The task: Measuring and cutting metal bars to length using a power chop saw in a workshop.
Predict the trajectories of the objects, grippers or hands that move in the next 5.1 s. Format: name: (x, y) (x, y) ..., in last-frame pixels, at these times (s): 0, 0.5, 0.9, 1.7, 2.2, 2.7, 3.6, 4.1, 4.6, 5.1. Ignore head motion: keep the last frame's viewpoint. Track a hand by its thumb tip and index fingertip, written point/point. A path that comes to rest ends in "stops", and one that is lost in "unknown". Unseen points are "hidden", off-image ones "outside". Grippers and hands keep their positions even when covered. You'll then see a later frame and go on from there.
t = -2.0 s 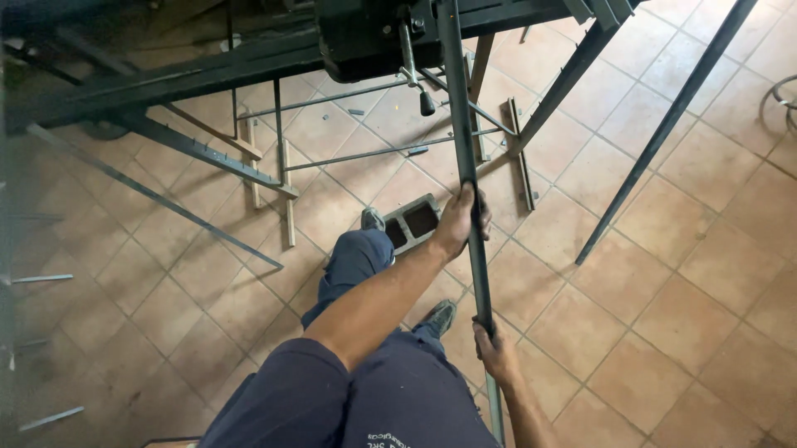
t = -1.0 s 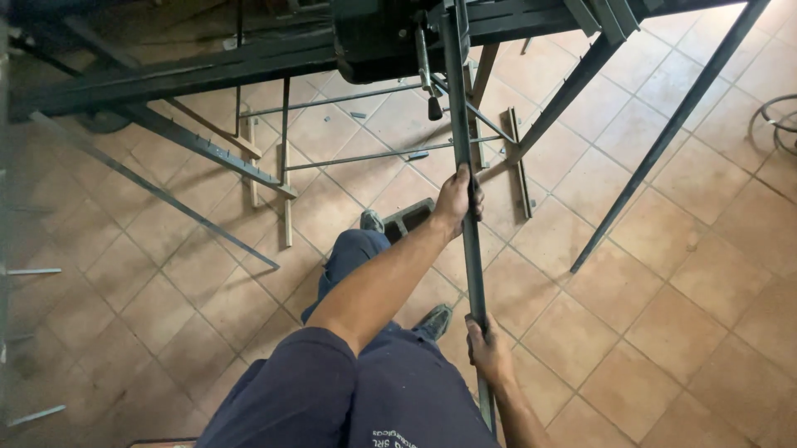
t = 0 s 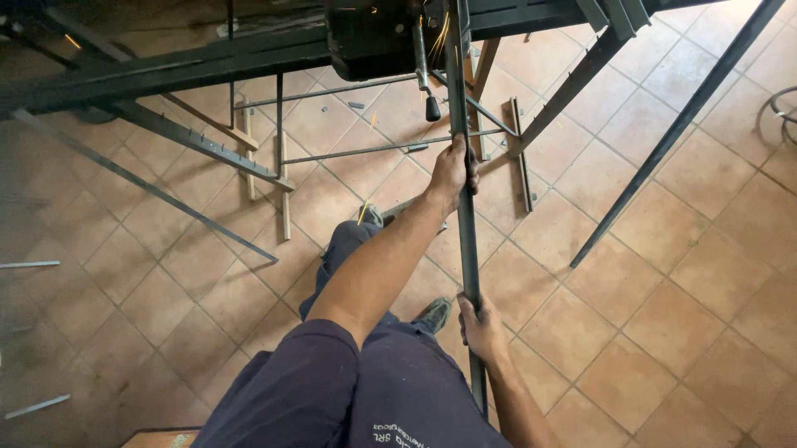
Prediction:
long dark steel angle bar: (466, 199) (463, 200) (490, 261) (541, 266) (478, 242) (470, 229) (472, 213) stops
left hand: (459, 132)/(472, 154) (459, 135)/(471, 157) (487, 189)/(498, 214) (558, 419)/(563, 400) (461, 175)/(474, 184) (460, 139)/(471, 166) (463, 126)/(472, 153) (463, 128)/(472, 147) stops
right hand: (464, 299)/(459, 299) (462, 293)/(457, 292) (484, 322)/(483, 327) (564, 414)/(545, 421) (509, 409)/(494, 425) (492, 395)/(480, 411) (487, 388)/(479, 401) (483, 383)/(483, 385) (486, 375)/(484, 384) (486, 375)/(482, 379)

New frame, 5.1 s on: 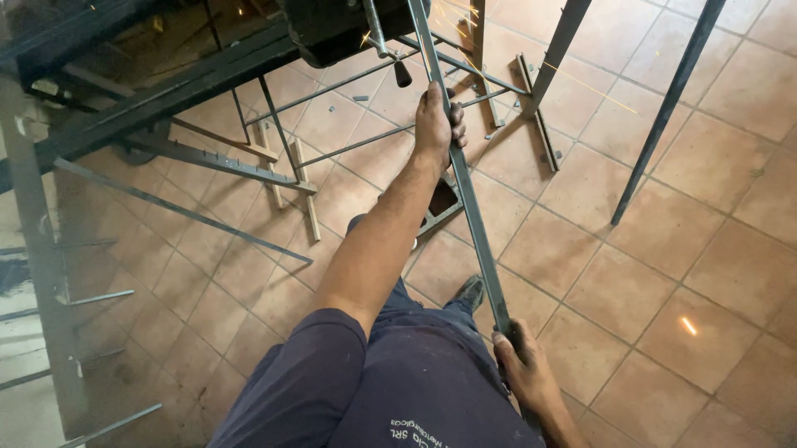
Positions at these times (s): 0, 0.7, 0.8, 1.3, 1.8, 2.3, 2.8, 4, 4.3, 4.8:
right hand: (497, 334)/(495, 339) (495, 330)/(496, 338) (496, 330)/(495, 338) (496, 335)/(496, 336) (495, 333)/(496, 336) (494, 332)/(494, 321) (492, 329)/(493, 332) stops

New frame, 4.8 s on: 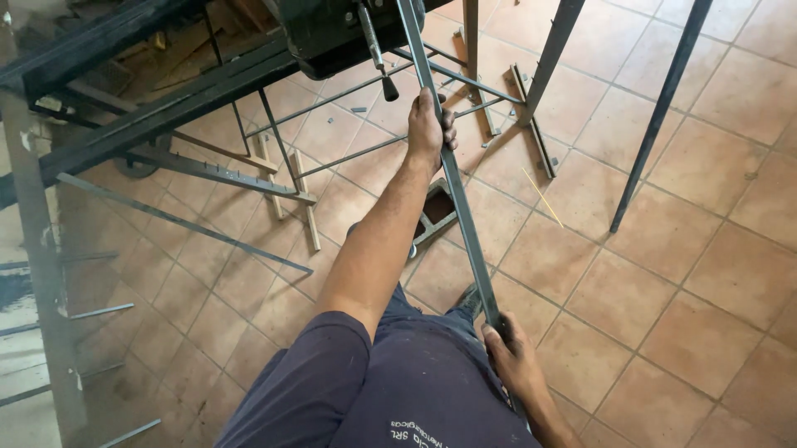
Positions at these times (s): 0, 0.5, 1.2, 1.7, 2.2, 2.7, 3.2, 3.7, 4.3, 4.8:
long dark steel angle bar: (453, 174) (453, 176) (451, 174) (451, 172) (453, 175) (455, 178) (442, 223) (205, 176) (90, 123) (81, 107)
long dark steel angle bar: hidden hidden hidden hidden hidden hidden hidden hidden (8, 45) (64, 41)
left hand: (422, 88)/(440, 102) (422, 86)/(441, 99) (420, 85)/(438, 99) (421, 87)/(436, 103) (424, 91)/(441, 104) (428, 99)/(444, 107) (401, 179)/(428, 180) (214, 172)/(204, 151) (100, 122)/(85, 119) (118, 14)/(113, 19)
right hand: (486, 325)/(486, 333) (487, 329)/(483, 330) (485, 325)/(485, 331) (486, 322)/(483, 325) (485, 319)/(487, 326) (485, 309)/(482, 307) (499, 345)/(504, 344) (303, 200)/(319, 176) (141, 103)/(142, 97) (140, 100)/(132, 78)

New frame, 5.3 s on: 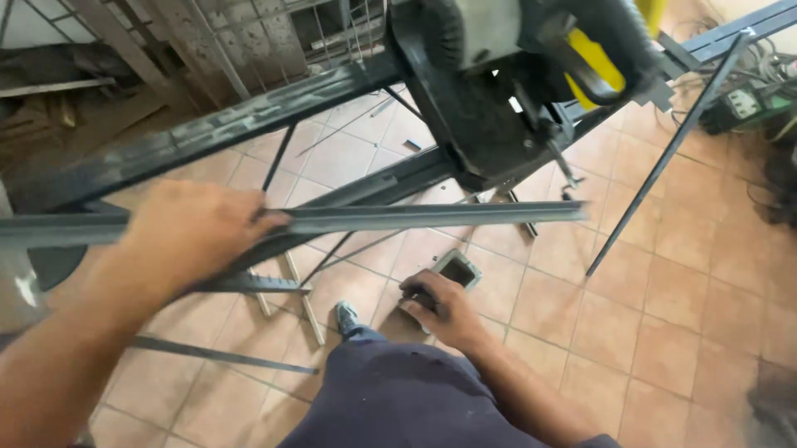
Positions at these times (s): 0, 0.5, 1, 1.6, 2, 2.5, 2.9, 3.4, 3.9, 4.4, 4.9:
long dark steel angle bar: (162, 228) outside (670, 335) (662, 312) (657, 301) (655, 294) (660, 294) (664, 293) (662, 295) (656, 296) (654, 296)
left hand: (286, 223)/(246, 224) outside/(758, 293) (643, 273)/(656, 282) (599, 229)/(616, 237) (598, 218)/(612, 228) (597, 216)/(611, 227) (599, 214)/(615, 226) (604, 215)/(620, 226) (600, 213)/(616, 224) stops
right hand: (405, 302)/(406, 291) (650, 379)/(627, 325) (675, 442)/outside (693, 416)/(687, 424) (684, 408)/(689, 418) (684, 409)/(693, 419) (690, 409)/(694, 418) (693, 403)/(695, 411) (694, 404)/(697, 414) (679, 400)/(682, 408) (674, 399)/(680, 408)

